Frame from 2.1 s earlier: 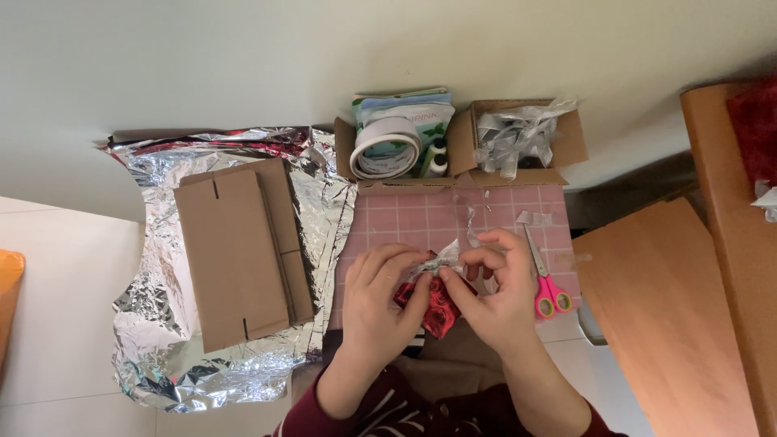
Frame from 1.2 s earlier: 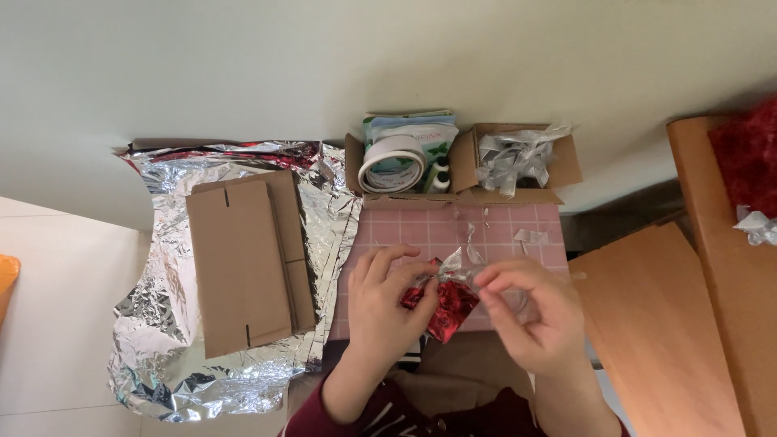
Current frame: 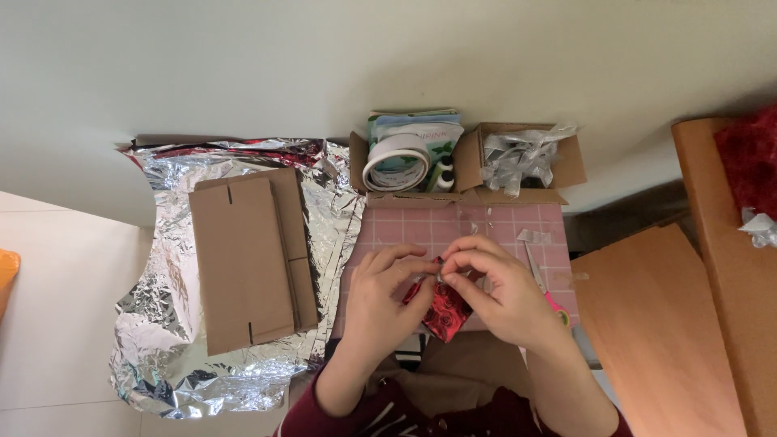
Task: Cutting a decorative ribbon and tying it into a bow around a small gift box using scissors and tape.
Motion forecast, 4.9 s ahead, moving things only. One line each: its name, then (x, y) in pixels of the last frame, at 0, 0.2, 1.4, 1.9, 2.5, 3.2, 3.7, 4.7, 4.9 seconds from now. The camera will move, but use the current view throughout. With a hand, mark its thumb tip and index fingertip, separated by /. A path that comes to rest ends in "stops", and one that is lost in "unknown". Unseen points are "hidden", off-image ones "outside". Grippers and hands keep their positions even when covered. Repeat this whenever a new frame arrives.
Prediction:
right hand: (448, 274)/(445, 272) (446, 275)/(445, 273) (444, 286)/(446, 264) (449, 284)/(447, 278) (444, 289)/(443, 267) (455, 286)/(452, 257) (452, 287)/(448, 276) (446, 294)/(440, 270) (443, 295)/(438, 270)

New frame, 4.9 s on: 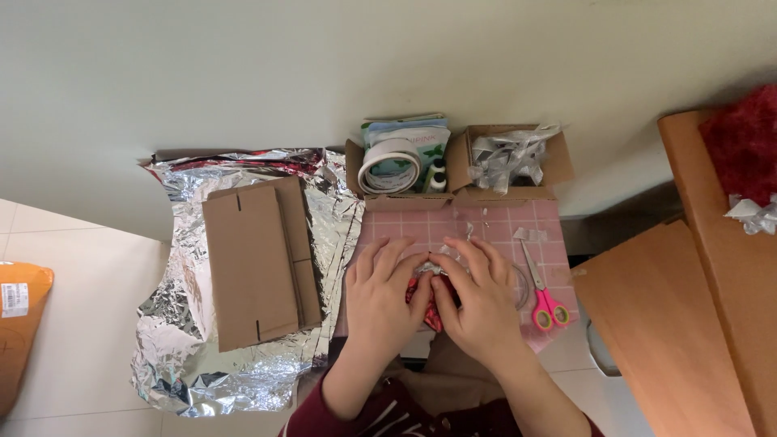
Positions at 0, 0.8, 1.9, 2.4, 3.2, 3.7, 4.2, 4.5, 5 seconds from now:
left hand: (425, 274)/(424, 255) (416, 295)/(405, 270) (420, 302)/(426, 270) (421, 293)/(429, 265) (429, 272)/(426, 260) (434, 267)/(430, 263) (434, 273)/(436, 259) (434, 274)/(430, 260) (434, 273)/(425, 263)
right hand: (436, 280)/(431, 257) (435, 286)/(430, 261) (431, 289)/(439, 268) (446, 283)/(442, 268) (443, 274)/(437, 271) (447, 272)/(446, 263) (451, 277)/(447, 269) (452, 272)/(442, 258) (449, 273)/(444, 268)

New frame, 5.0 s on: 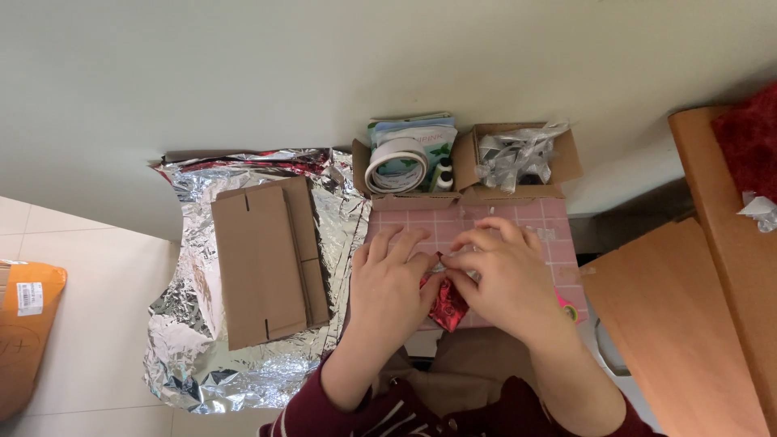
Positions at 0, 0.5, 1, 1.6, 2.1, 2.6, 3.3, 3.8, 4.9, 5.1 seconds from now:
thin roll of clear tape: (517, 289) (517, 289) (517, 289) (517, 289) (517, 289) (533, 290) (513, 283) stops
short strip of silver ribbon: hidden hidden hidden hidden hidden (504, 280) hidden hidden (490, 418) (486, 423)
left hand: (439, 276)/(430, 265) (436, 279)/(433, 260) (434, 278)/(434, 264) (437, 280)/(433, 261) (437, 280)/(436, 257) (563, 355)/(567, 344) (485, 310)/(492, 274) (504, 296)/(510, 267) outside outside
right hand: (454, 275)/(450, 270) (449, 286)/(449, 266) (449, 277)/(448, 265) (452, 281)/(444, 263) (446, 277)/(439, 260) (539, 290)/(537, 267) (522, 303)/(525, 294) (510, 300)/(512, 286) (505, 421)/(514, 410) outside/(525, 436)

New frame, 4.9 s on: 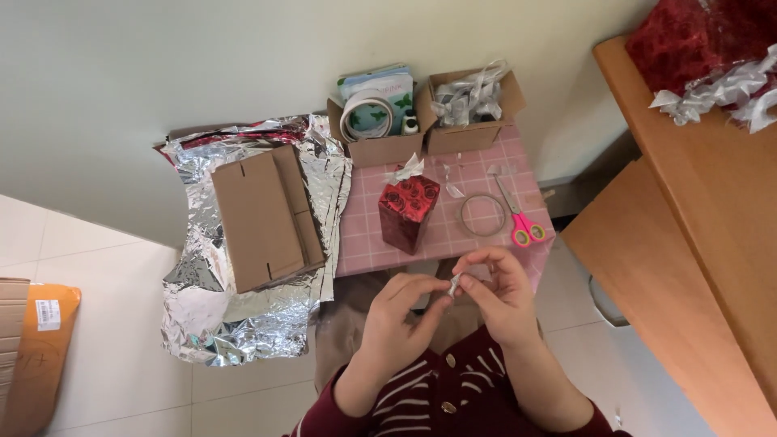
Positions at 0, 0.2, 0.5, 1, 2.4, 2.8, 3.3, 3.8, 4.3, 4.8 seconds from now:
short strip of silver ribbon: (454, 284) (451, 287) (442, 282) (443, 288) (429, 278) (429, 277) (434, 287) (437, 289) (425, 283) (434, 293)
left hand: (448, 299)/(448, 288) (444, 301)/(444, 296) (438, 297)/(438, 294) (432, 296)/(435, 292) (435, 297)/(430, 293) (437, 298)/(437, 296) (444, 297)/(433, 286) (460, 309)/(445, 286) (433, 288)/(432, 279) (454, 309)/(443, 287)
right hand: (463, 277)/(469, 264) (460, 297)/(476, 275) (444, 304)/(448, 281) (451, 298)/(466, 295) (446, 304)/(457, 299) (446, 302)/(446, 299) (452, 307)/(455, 294) (452, 300)/(453, 295) (446, 303)/(447, 296) (453, 298)/(462, 299)

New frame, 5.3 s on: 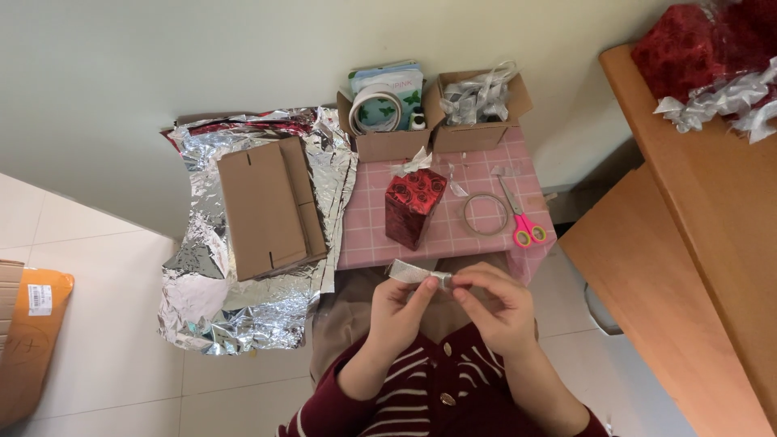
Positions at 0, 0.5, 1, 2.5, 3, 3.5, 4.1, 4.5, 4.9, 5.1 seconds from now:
short strip of silver ribbon: (426, 276) (429, 287) (435, 288) (447, 284) (447, 286) (443, 291) (435, 288) (455, 294) (439, 273) (440, 276)
left hand: (443, 280)/(450, 285) (446, 290)/(447, 286) (446, 291)/(452, 283) (430, 283)/(437, 288) (433, 284)/(439, 282) (444, 289)/(426, 290) (436, 282)/(421, 274) (447, 290)/(437, 270) (402, 264)/(402, 264) (398, 263)/(400, 264)
right hand: (451, 288)/(450, 283) (455, 289)/(455, 281) (450, 292)/(455, 287) (463, 283)/(469, 288) (463, 285)/(468, 288) (455, 296)/(453, 284) (445, 301)/(454, 297) (453, 288)/(465, 274) (454, 283)/(457, 279) (450, 285)/(458, 281)

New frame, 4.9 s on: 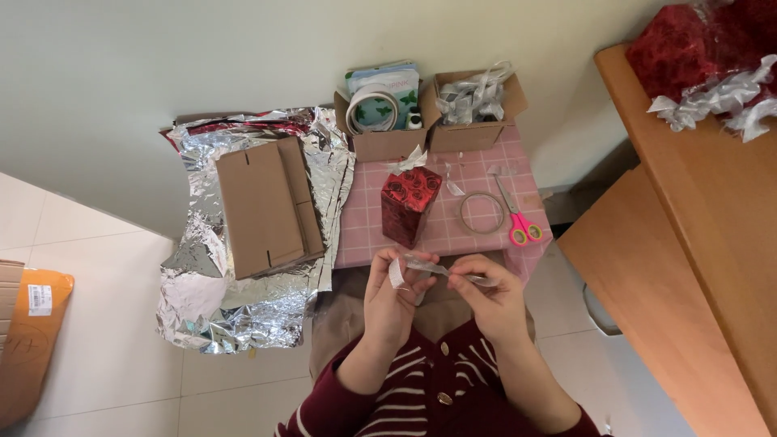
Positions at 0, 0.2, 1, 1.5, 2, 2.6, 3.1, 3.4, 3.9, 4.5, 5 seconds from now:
short strip of silver ribbon: (435, 268) (435, 271) (422, 278) (429, 274) (434, 288) (435, 292) (449, 283) (443, 292) (446, 279) (452, 296) (448, 290)
left hand: (398, 259)/(398, 260) (395, 258)/(396, 260) (407, 260)/(398, 267) (400, 254)/(397, 261) (394, 261)/(413, 250) (427, 276)/(416, 279) (438, 289)/(439, 278) (450, 300)/(453, 279) (444, 286)/(450, 281) (433, 276)/(443, 273) (445, 284)/(453, 280)
right hand: (449, 278)/(452, 274) (445, 280)/(453, 276) (447, 278)/(463, 264) (455, 287)/(465, 277) (464, 278)/(462, 264) (460, 289)/(456, 292) (443, 294)/(434, 290) (448, 284)/(446, 272) (448, 293)/(457, 271) (462, 296)/(457, 296) (451, 289)/(459, 277)

